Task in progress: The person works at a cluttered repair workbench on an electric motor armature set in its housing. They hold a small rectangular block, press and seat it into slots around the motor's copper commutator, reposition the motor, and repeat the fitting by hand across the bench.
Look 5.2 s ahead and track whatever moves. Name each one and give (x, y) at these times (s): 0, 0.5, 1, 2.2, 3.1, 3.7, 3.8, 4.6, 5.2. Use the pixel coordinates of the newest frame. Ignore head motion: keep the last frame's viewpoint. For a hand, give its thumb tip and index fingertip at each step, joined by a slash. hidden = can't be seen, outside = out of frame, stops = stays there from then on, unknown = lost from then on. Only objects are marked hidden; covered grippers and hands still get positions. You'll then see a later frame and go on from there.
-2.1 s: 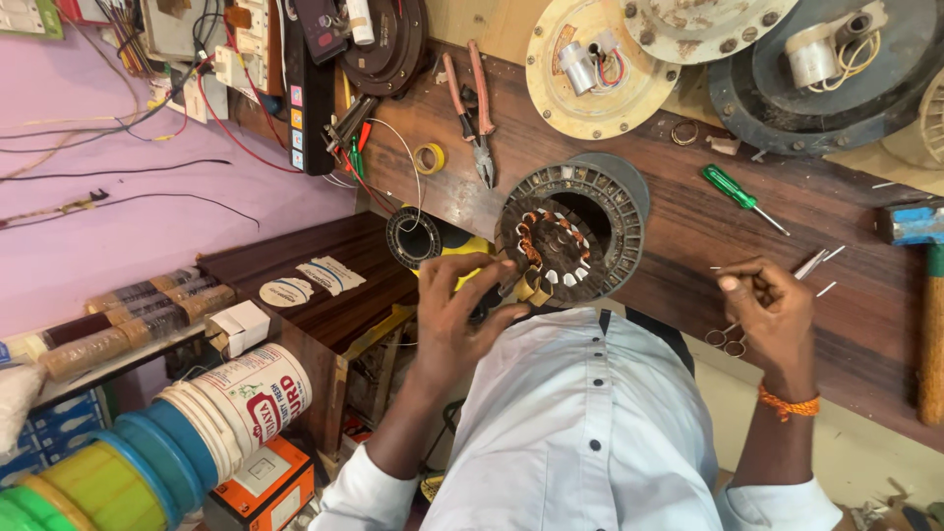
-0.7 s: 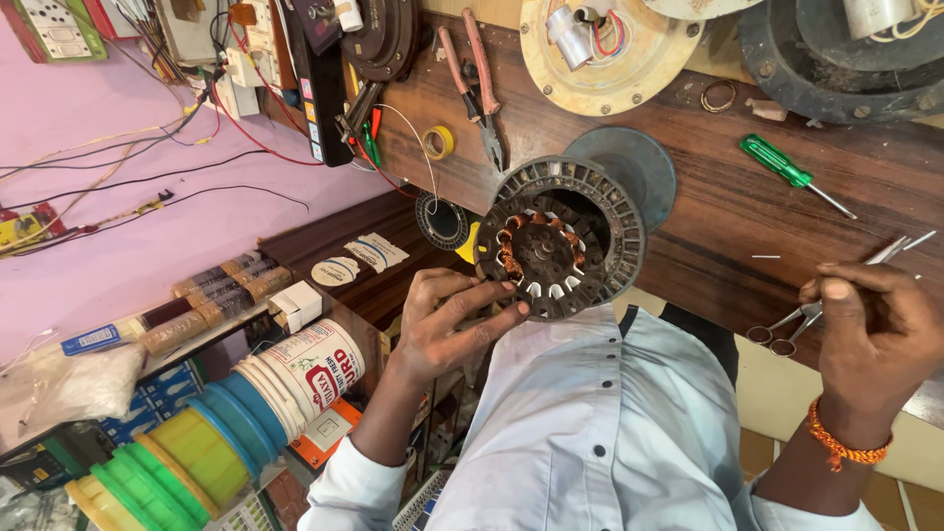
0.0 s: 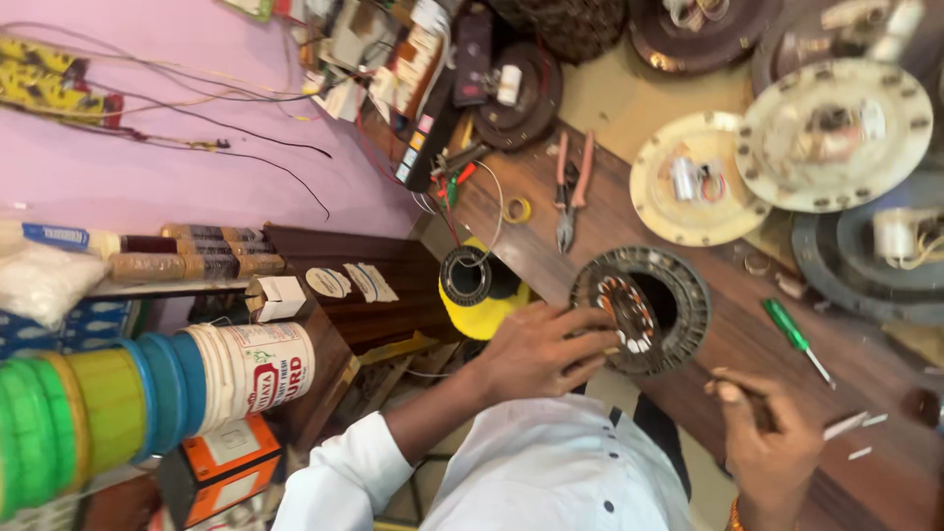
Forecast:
left hand: (604, 361)/(620, 341) (619, 351)/(640, 336) (624, 350)/(650, 333) (596, 374)/(620, 326) (602, 365)/(607, 316) (601, 365)/(605, 316) (598, 363)/(605, 307) (595, 340)/(618, 293) (604, 316)/(610, 282)
right hand: (726, 383)/(727, 372) (690, 347)/(693, 328) (696, 340)/(700, 323) (668, 349)/(667, 336) (655, 353)/(655, 336) (649, 356)/(648, 339) (648, 356)/(647, 339) (654, 327)/(652, 327) (670, 312)/(669, 311)

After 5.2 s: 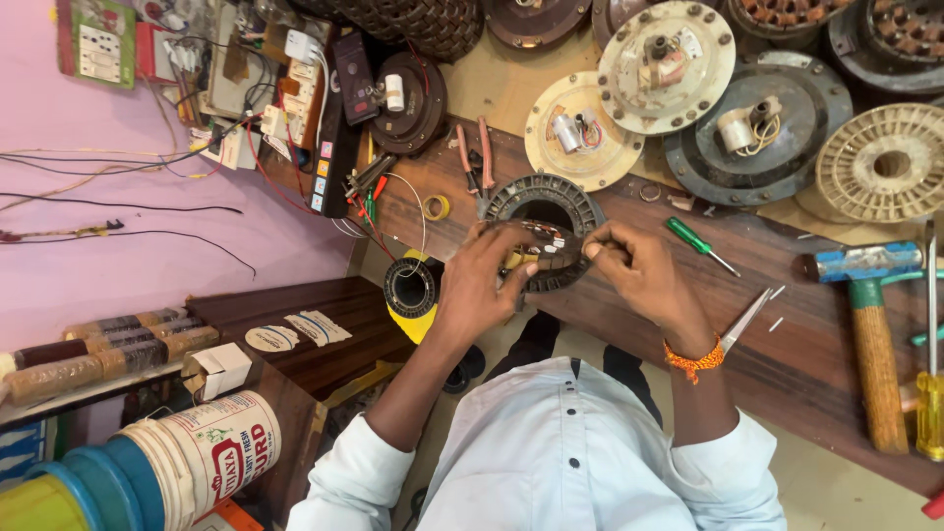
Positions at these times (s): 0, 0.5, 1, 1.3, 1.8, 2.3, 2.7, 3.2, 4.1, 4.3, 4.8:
round motor stator with copper windings and shaft: (538, 252) (533, 253) (533, 251) (537, 251) (538, 250) (541, 250) (529, 254) (560, 245) (557, 239) (561, 234) (541, 252)
left hand: (533, 268)/(529, 236) (531, 270)/(533, 241) (536, 267)/(535, 242) (541, 265)/(539, 240) (546, 265)/(547, 241) (554, 264)/(548, 237) (508, 291)/(518, 277) (571, 297)/(562, 285) (557, 261)/(553, 263) (565, 256)/(559, 260) (552, 277)/(514, 245)
right hand: (589, 249)/(588, 250) (551, 275)/(550, 271) (550, 278)/(552, 273) (554, 274)/(552, 270) (559, 295)/(551, 289) (573, 284)/(571, 288) (562, 293)/(555, 285) (556, 315)/(555, 305) (606, 208)/(604, 204) (627, 204)/(628, 197) (652, 237)/(653, 231)

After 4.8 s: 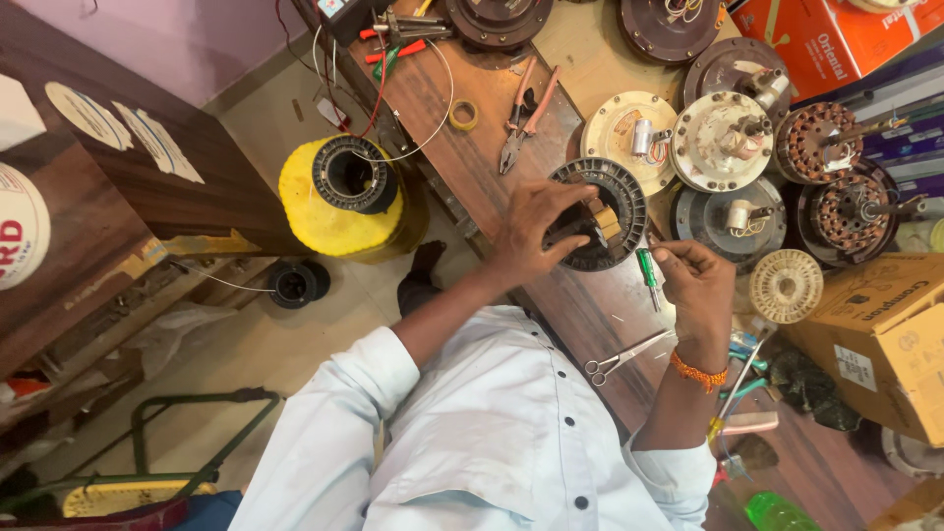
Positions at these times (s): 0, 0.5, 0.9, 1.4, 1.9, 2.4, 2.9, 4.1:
round motor stator with copper windings and shaft: (597, 215) (577, 219) (568, 221) (574, 227) (581, 219) (585, 222) (592, 219) (582, 222)
left hand: (583, 241)/(586, 196) (556, 233)/(593, 221) (554, 229)/(583, 222) (558, 232)/(587, 226) (540, 247)/(572, 239) (566, 254)/(565, 208) (573, 244)/(567, 209) (569, 233)/(633, 188)
right hand: (655, 252)/(655, 248) (633, 247)/(629, 244) (591, 261)/(587, 260) (550, 264)/(555, 258) (554, 273)/(557, 271) (580, 285)/(581, 273) (630, 215)/(631, 212) (629, 270)/(626, 266)

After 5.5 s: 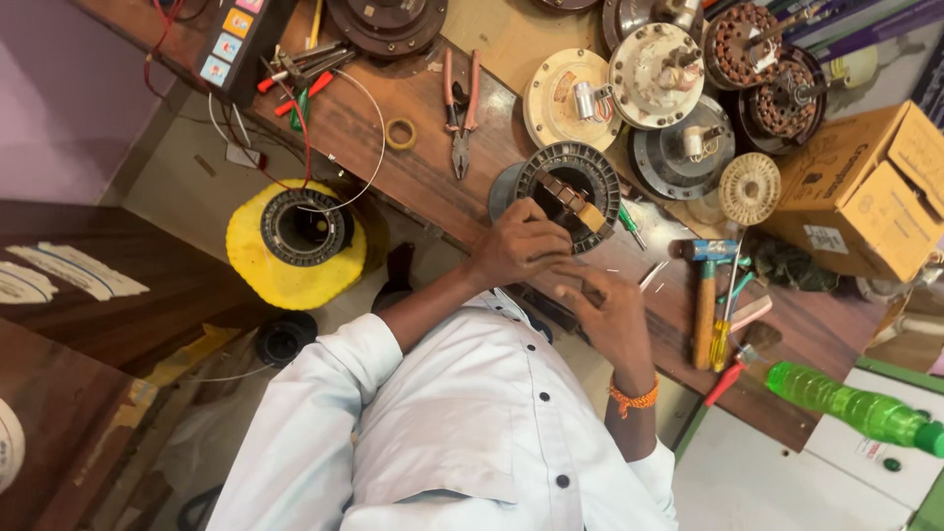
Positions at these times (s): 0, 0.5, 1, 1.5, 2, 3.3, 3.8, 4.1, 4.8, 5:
round motor stator with copper windings and shaft: (572, 202) (575, 198) (573, 199) (565, 212) (554, 217) (571, 204) (560, 216) (552, 216) (566, 207) (574, 206)
left hand: (566, 261)/(564, 247) (567, 222)/(563, 219) (563, 214)/(557, 209) (544, 223)/(588, 181) (532, 220)/(570, 189) (564, 222)/(555, 218) (538, 222)/(592, 166) (525, 219)/(583, 170) (558, 252)/(550, 245) (559, 237)/(553, 233)
right hand: (563, 289)/(564, 269) (609, 189)/(608, 185) (595, 177)/(596, 173) (611, 216)/(610, 212) (546, 262)/(546, 253) (608, 186)/(611, 186) (601, 242)/(599, 243) (566, 257)/(564, 254) (599, 260)/(594, 257) (599, 203)/(608, 202)

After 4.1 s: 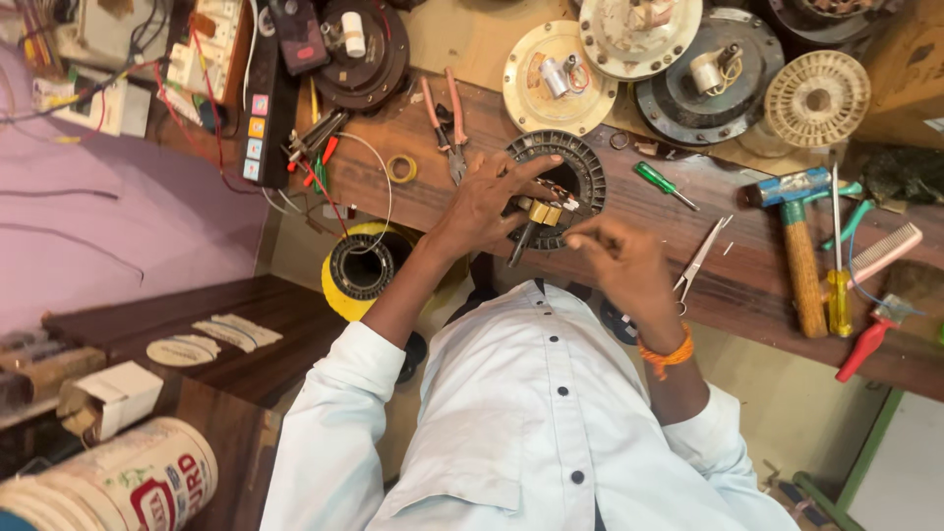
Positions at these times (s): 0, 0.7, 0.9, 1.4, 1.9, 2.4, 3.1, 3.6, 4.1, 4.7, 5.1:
round motor stator with copper windings and shaft: (543, 208) (557, 194) (565, 191) (568, 183) (547, 205) (551, 206) (564, 201) (564, 200) (557, 188) (561, 178) (566, 178)
left hand: (523, 216)/(554, 153) (561, 242)/(550, 237) (559, 226)/(552, 223) (565, 204)/(547, 201) (531, 215)/(565, 146) (538, 218)/(566, 190) (555, 211)/(584, 194) (556, 210)/(580, 193) (572, 260)/(561, 246) (556, 208)/(547, 208) (561, 196)/(543, 199)
right hand: (574, 245)/(574, 241) (601, 243)/(596, 240) (585, 182)/(595, 177) (616, 156)/(620, 152) (636, 206)/(640, 211) (564, 253)/(568, 248) (595, 246)/(593, 237) (566, 250)/(557, 244) (575, 275)/(572, 263) (574, 155)/(560, 137) (606, 162)/(596, 142)

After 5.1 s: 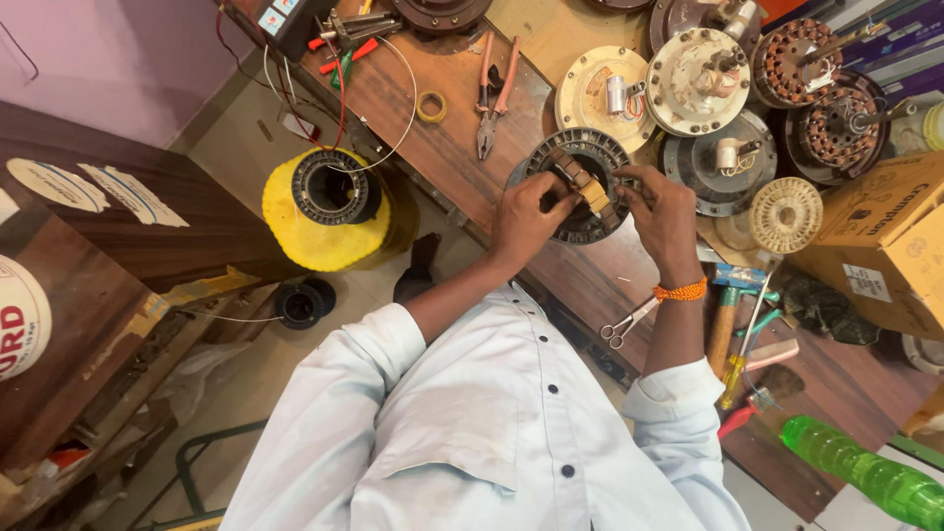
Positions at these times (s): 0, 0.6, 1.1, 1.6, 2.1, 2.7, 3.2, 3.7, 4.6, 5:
round motor stator with copper windings and shaft: (584, 186) (568, 200) (577, 204) (578, 195) (580, 194) (568, 204) (574, 204) (584, 197) (563, 205) (564, 205)
left hand: (572, 200)/(555, 195) (547, 202)/(607, 163) (552, 209)/(578, 188) (556, 225)/(551, 215) (569, 208)/(557, 194) (553, 206)/(613, 166) (546, 230)/(577, 214) (569, 221)/(561, 217) (543, 208)/(598, 178) (544, 206)/(592, 177)
right hand: (622, 188)/(622, 168) (615, 253)/(611, 241) (552, 245)/(549, 240) (605, 216)/(606, 209) (630, 194)/(633, 193) (598, 262)/(598, 257) (537, 259)/(540, 257) (617, 191)/(621, 192) (609, 246)/(607, 247) (565, 247)/(570, 244)

